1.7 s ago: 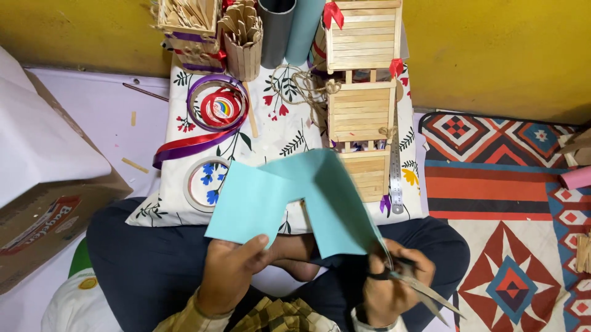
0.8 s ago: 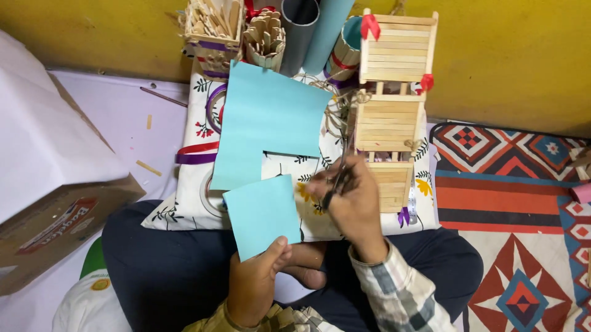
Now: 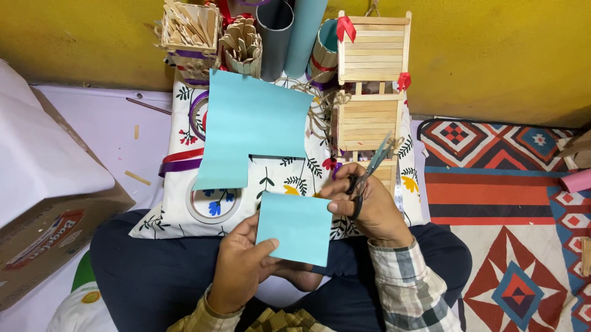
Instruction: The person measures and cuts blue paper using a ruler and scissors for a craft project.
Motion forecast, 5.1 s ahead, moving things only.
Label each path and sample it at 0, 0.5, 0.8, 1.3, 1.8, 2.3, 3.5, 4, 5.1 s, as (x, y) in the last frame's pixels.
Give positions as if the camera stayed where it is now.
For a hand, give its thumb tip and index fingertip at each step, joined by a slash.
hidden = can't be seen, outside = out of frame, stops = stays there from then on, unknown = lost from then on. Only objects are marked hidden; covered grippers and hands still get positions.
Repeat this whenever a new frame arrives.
small blue paper rectangle: (294, 229) (294, 237) (288, 218) (285, 236) (281, 220) (292, 228) (307, 203) (293, 205) (304, 207)
black-handled scissors: (365, 177) (359, 185) (356, 192) (353, 211) (334, 226) (358, 201) (310, 282) (374, 207) (368, 213)
left hand: (273, 245)/(278, 214) (266, 230)/(282, 227) (251, 217)/(254, 191) (284, 245)/(282, 232) (266, 248)/(274, 219) (285, 248)/(289, 222) (282, 226)/(271, 203) (267, 227)/(255, 201) (305, 246)/(310, 231)
right hand: (331, 208)/(339, 176) (332, 209)/(336, 179) (331, 208)/(342, 188) (344, 217)/(333, 210) (309, 237)/(326, 217) (330, 211)/(349, 197) (301, 261)/(308, 249) (354, 227)/(360, 189) (333, 221)/(345, 208)

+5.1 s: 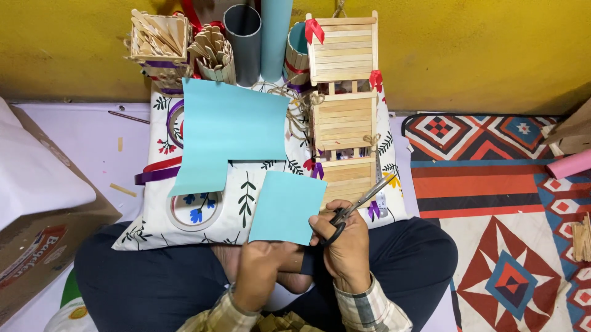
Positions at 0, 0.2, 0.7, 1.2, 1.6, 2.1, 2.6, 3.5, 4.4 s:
small blue paper rectangle: (287, 208) (282, 206) (255, 186) (261, 192) (264, 193) (265, 193) (265, 194) (266, 195) (271, 200)
black-handled scissors: (351, 209) (345, 206) (314, 244) (302, 257) (305, 253) stops
left hand: (290, 247)/(295, 231) (294, 230)/(294, 222) (273, 211)/(269, 200) (282, 222)/(273, 206) (287, 223)/(280, 211) (287, 225)/(282, 212) (286, 227)/(286, 220) (288, 229)/(285, 219) (293, 234)/(291, 229)
right hand: (316, 220)/(329, 207) (311, 222)/(319, 200) (291, 271)/(296, 237) (283, 281)/(278, 265) (287, 279)/(280, 264) (287, 278)/(281, 263) (288, 280)/(285, 269) (287, 279)/(291, 273) (288, 276)/(292, 271)

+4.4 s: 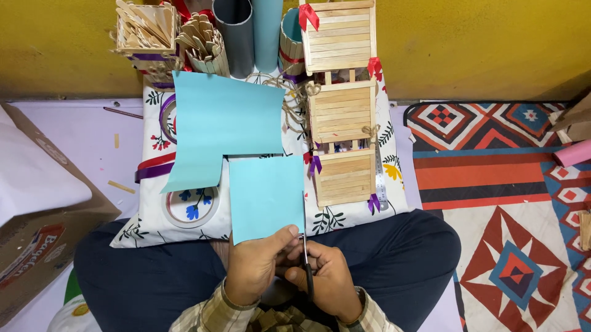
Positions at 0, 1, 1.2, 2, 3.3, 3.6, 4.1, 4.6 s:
small blue paper rectangle: (267, 196) (270, 203) (270, 204) (271, 210) (273, 217) (277, 220) (277, 223) (280, 225)
black-handled scissors: (306, 247) (307, 249) (308, 250) (309, 250) (311, 253) (314, 253) stops
left hand: (289, 231)/(288, 226) (292, 238)/(289, 228) (292, 238)/(291, 229) (291, 245)/(292, 243) (296, 251)/(295, 242) (298, 256)/(290, 231) (298, 259)/(293, 237) (299, 262)/(289, 232)
right hand: (285, 274)/(290, 268) (286, 274)/(286, 259) (286, 273)/(286, 262) (288, 273)/(292, 264) (290, 273)/(296, 266) (296, 270)/(293, 256) (295, 272)/(294, 259) (297, 269)/(293, 253)

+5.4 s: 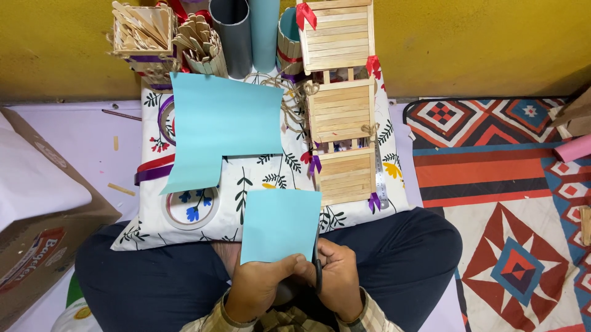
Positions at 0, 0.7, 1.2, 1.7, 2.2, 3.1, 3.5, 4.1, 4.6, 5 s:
small blue paper rectangle: (281, 227) (288, 235) (273, 211) (271, 211) (266, 205) (248, 193) (250, 194) stops
black-handled scissors: (317, 254) (365, 212) (347, 206) (339, 209) (335, 210) (290, 251) (292, 250) stops
left hand: (296, 261)/(288, 237) (255, 229)/(258, 219) (271, 232)/(271, 214) (266, 234)/(263, 214) (284, 233)/(282, 220) (274, 216)/(264, 208) (275, 217)/(266, 209) (275, 217)/(264, 201) (277, 219)/(267, 203) (278, 219)/(268, 205)
right hand: (296, 264)/(296, 257) (333, 226)/(338, 207) (324, 215)/(321, 203) (314, 222)/(316, 210) (301, 227)/(310, 207) (265, 278)/(273, 258) (268, 278)/(275, 260) (271, 279)/(274, 259) stops

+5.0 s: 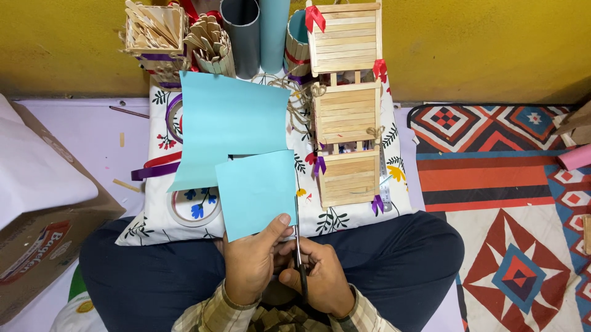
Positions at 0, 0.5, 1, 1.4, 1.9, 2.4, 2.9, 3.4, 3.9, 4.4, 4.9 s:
small blue paper rectangle: (258, 193) (256, 193) (257, 193) (257, 194) (263, 198) (264, 198) (268, 204) (268, 205) (271, 210) (275, 213) (275, 214)
left hand: (282, 219)/(272, 205) (280, 220)/(270, 201) (281, 220)/(271, 204) (280, 221)/(270, 205) (284, 224)/(279, 218) (285, 224)/(280, 219) (289, 232)/(282, 220) (288, 233)/(283, 225) (291, 237)/(288, 233) (294, 242)/(289, 235) (296, 243)/(287, 229)
right hand: (276, 278)/(278, 261) (275, 277)/(284, 266) (276, 275)/(288, 269) (277, 275)/(286, 270) (276, 275)/(283, 265) (278, 273)/(286, 266) (281, 273)/(283, 257) (284, 272)/(284, 255) (284, 273)/(286, 255) (289, 270)/(288, 249) (287, 266)/(288, 247)

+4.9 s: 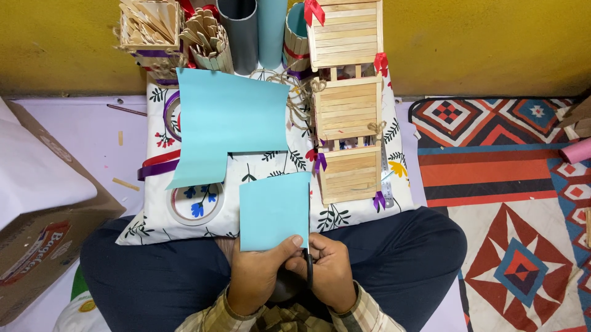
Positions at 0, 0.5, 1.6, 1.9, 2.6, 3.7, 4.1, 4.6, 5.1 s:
small blue paper rectangle: (274, 212) (279, 217) (279, 220) (278, 221) (257, 204) (222, 195) (219, 199) (227, 201) (230, 201)
black-handled scissors: (309, 246) (313, 245) (314, 244) (313, 244) (322, 214) (294, 229) (276, 250) (279, 250) (281, 249)
left hand: (295, 241)/(286, 227) (298, 248)/(291, 234) (298, 250)/(292, 240) (295, 248)/(290, 237) (246, 235)/(253, 233) (251, 209)/(229, 188) (250, 208)/(230, 193) (256, 212)/(239, 194) (258, 214)/(241, 195)
right hand: (287, 265)/(288, 246) (293, 263)/(290, 238) (294, 261)/(291, 235) (293, 259)/(291, 240) (302, 228)/(297, 214) (272, 253)/(269, 229) (257, 281)/(261, 262) (259, 279)/(263, 262) (263, 277)/(264, 263)

